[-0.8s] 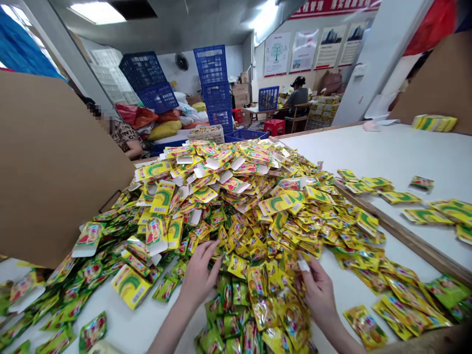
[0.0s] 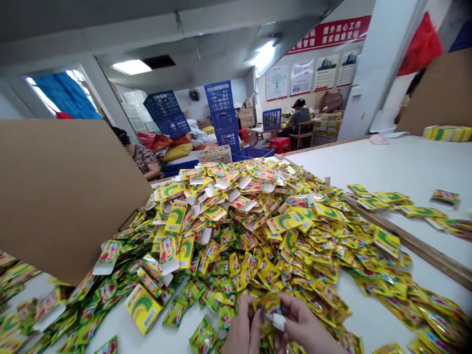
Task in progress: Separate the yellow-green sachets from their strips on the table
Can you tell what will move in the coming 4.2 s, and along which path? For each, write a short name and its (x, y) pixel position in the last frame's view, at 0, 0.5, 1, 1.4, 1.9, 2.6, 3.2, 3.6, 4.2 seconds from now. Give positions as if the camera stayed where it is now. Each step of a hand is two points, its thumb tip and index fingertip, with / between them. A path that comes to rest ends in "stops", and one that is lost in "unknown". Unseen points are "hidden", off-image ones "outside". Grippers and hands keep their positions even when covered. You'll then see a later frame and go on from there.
small yellow printed carton: hidden (225, 230) (251, 334) (260, 339) outside (426, 224) outside stops
small bunch of yellow and green sachets: (267, 308) (291, 314) (272, 314) (262, 309) hidden hidden hidden hidden hidden
left hand: (258, 306)/(261, 304) (222, 239)/(228, 235) (242, 302)/(255, 294) (278, 353)/(268, 320) outside/(284, 328) (223, 334)/(241, 313) (230, 300)/(226, 287) (244, 311)/(235, 305) (254, 301)/(242, 279)
right hand: (267, 318)/(264, 312) (286, 322)/(275, 295) (276, 322)/(268, 304) (270, 318)/(262, 313) outside (435, 251)/(421, 232) (343, 298)/(335, 291) (346, 303)/(333, 286) (273, 311)/(276, 295)

